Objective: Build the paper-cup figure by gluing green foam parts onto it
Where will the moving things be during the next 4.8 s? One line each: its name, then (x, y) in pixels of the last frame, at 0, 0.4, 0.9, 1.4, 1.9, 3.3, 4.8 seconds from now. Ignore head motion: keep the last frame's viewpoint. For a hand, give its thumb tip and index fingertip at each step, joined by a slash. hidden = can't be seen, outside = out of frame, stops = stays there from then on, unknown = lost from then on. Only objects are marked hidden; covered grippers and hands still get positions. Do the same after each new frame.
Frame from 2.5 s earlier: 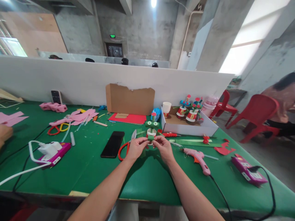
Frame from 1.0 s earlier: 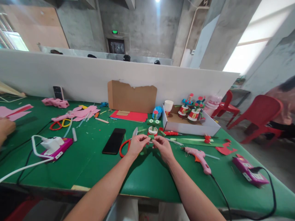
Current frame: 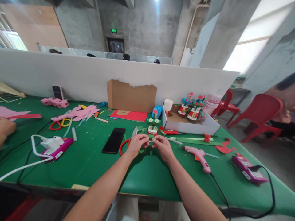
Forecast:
right hand: (152, 138)/(154, 141) (154, 137)/(154, 140) (151, 138)/(152, 141) (153, 137)/(153, 139) (156, 136)/(155, 140) (158, 134)/(157, 139) (154, 137)/(154, 141)

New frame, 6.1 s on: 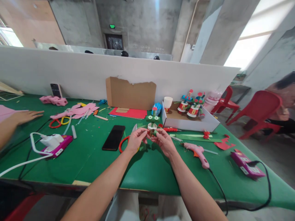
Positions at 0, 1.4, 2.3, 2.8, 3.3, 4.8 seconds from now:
small green foam strip: (152, 133) (157, 148) (160, 152) (163, 152) stops
scissors with red and yellow handles: (130, 136) (123, 143) (146, 177) stops
left hand: (149, 131)/(149, 132) (119, 156)/(116, 145) (138, 191)/(144, 172) (139, 192)/(146, 175) (140, 195)/(147, 179) (136, 197)/(142, 175)
right hand: (156, 133)/(156, 131) (161, 149)/(161, 145) (162, 153)/(164, 150) (162, 153)/(165, 150) stops

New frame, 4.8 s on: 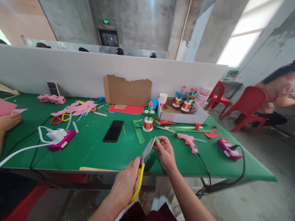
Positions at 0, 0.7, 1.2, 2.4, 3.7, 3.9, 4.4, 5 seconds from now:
small green foam strip: (157, 141) (156, 141) (155, 141) (151, 143) (153, 143) stops
scissors with red and yellow handles: (142, 160) (142, 160) (139, 158) (134, 157) (138, 163) stops
left hand: (135, 176)/(140, 160) (136, 175)/(142, 160) (137, 170)/(140, 160) (130, 172)/(136, 161) (130, 178)/(139, 161) (130, 177)/(138, 161) stops
right hand: (157, 141)/(158, 139) (155, 142)/(156, 139) (156, 141)/(158, 139) (149, 147)/(153, 141) (155, 142)/(153, 141) stops

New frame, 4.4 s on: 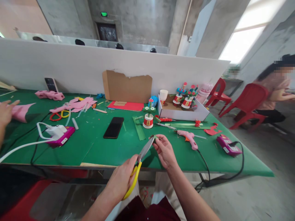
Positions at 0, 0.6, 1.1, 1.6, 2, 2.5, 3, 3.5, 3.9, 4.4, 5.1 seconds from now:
small green foam strip: (154, 139) (154, 138) (154, 138) (156, 138) (155, 139) (154, 138) (155, 138) (152, 135) (153, 136) (155, 125) (151, 124)
scissors with red and yellow handles: (139, 159) (139, 158) (139, 158) (139, 158) (139, 157) (139, 157) (138, 157) (124, 142) (129, 131) (136, 125) (136, 125)
left hand: (132, 172)/(140, 159) (132, 171)/(140, 156) (133, 172)/(141, 159) (131, 171)/(139, 156) (131, 170)/(139, 155) (132, 170)/(139, 155) (133, 171)/(140, 156) (118, 152)/(121, 144) (125, 137)/(126, 134) (144, 122)/(144, 125) (151, 127)/(151, 127)
right hand: (156, 138)/(157, 137) (155, 139)/(156, 137) (157, 138)/(158, 138) (155, 139)/(157, 137) (156, 139)/(157, 137) (155, 139)/(156, 138) (154, 140)/(156, 137) (153, 134)/(154, 132) (156, 133)/(156, 134) (154, 128)/(156, 125) (152, 127)/(155, 121)

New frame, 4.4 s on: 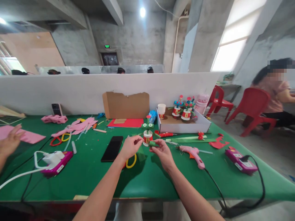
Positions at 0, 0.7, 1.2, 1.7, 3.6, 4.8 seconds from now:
left hand: (141, 141)/(142, 143) (149, 145)/(150, 145) (146, 145)/(151, 144) (147, 146)/(151, 145) (156, 135)/(156, 139) (152, 144)/(150, 147)
right hand: (151, 147)/(154, 143) (150, 145)/(153, 139) (153, 145)/(152, 144) (148, 148)/(152, 147) (154, 140)/(155, 143) (152, 143)/(153, 142)

